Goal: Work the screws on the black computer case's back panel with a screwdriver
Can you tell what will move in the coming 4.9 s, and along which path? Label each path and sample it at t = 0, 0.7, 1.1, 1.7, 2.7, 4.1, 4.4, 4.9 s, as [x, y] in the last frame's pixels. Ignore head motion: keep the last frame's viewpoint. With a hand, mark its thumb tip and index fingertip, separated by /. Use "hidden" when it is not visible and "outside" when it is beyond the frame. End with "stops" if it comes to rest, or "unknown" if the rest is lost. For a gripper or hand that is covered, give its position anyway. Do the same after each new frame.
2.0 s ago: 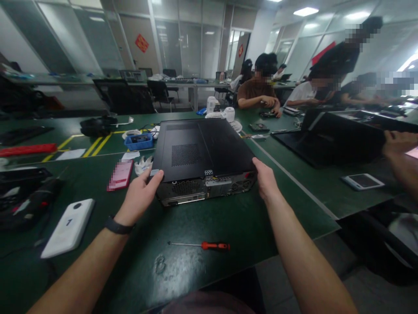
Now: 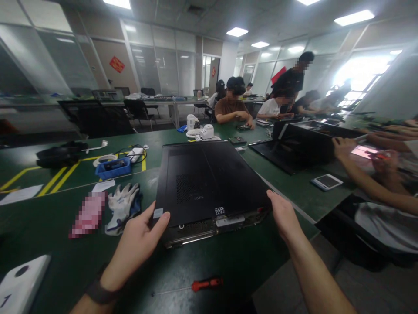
black computer case: [209, 192] [257, 168] [258, 165] [258, 162] [259, 164] [191, 185] [186, 183] [181, 182]
left hand: [170, 213]/[168, 203] [235, 174]/[229, 178] [244, 167]/[232, 157] [249, 178]/[242, 168] [232, 171]/[229, 174] [139, 217]/[142, 207] [137, 217]/[137, 208] [144, 215]/[134, 208]
right hand: [266, 189]/[261, 189] [301, 167]/[302, 167] [296, 162]/[303, 157] [286, 177]/[287, 163] [300, 169]/[304, 166] [242, 192]/[245, 180] [235, 188]/[239, 178] [222, 190]/[222, 173]

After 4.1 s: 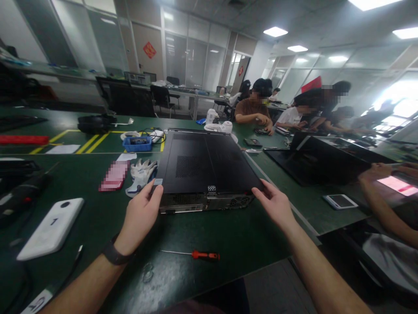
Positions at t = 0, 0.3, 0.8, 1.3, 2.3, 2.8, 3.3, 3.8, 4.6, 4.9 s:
black computer case: [208, 170] [203, 168] [199, 165] [200, 164] [203, 159] stops
orange and black screwdriver: [193, 254] [193, 254] [193, 254] [193, 254] [193, 254] [191, 253] [193, 255] [194, 253] [206, 238] [221, 225]
small screw: hidden [158, 250] [158, 250] [158, 250] [158, 250] [158, 250] [158, 250] [167, 236] [180, 217] [203, 195]
right hand: [252, 188]/[256, 179] [246, 183]/[251, 176] [234, 182]/[236, 167] [232, 175]/[233, 166] [207, 229]/[210, 209] [201, 261]/[200, 247] [200, 257]/[199, 253] [201, 256]/[199, 252] [211, 244]/[209, 242] [225, 233]/[223, 226]

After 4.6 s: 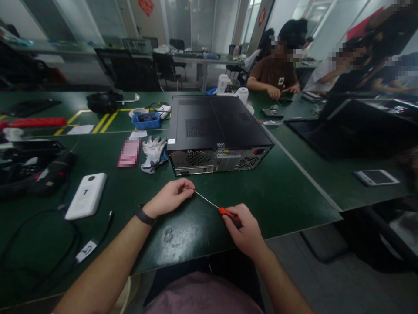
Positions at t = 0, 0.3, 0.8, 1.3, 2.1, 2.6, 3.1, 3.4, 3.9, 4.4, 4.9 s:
orange and black screwdriver: [220, 209] [235, 198] [237, 183] [233, 181] [229, 180] [232, 178] stops
small screw: [194, 190] [216, 169] [219, 152] [217, 156] [220, 157] [216, 153] stops
left hand: [195, 192]/[194, 191] [218, 169]/[215, 167] [222, 153]/[219, 155] [216, 153]/[216, 155] [223, 155]/[223, 157] [217, 153]/[215, 156] [210, 155]/[213, 143] [211, 153]/[213, 144] [213, 153]/[214, 146] [214, 153]/[213, 145] [213, 152]/[210, 145]
right hand: [225, 215]/[223, 213] [240, 206]/[237, 199] [240, 191]/[240, 183] [236, 188]/[235, 181] [234, 193]/[238, 186] [238, 192]/[244, 186] [237, 195]/[244, 186] [241, 193]/[243, 185] [242, 190]/[242, 182] [242, 191]/[245, 183] [240, 193]/[242, 184]

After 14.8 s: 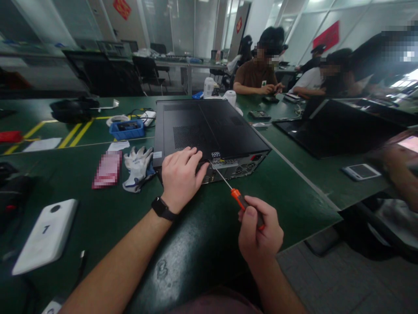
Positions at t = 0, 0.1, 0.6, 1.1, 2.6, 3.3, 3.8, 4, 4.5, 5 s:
right hand: [247, 209]/[247, 198] [246, 210]/[247, 197] [246, 206]/[253, 191] [247, 209]/[252, 195] [242, 213]/[246, 200] [245, 215]/[245, 201] [242, 216]/[245, 201] [244, 213]/[246, 199] [242, 215]/[247, 198] [245, 213]/[244, 201]

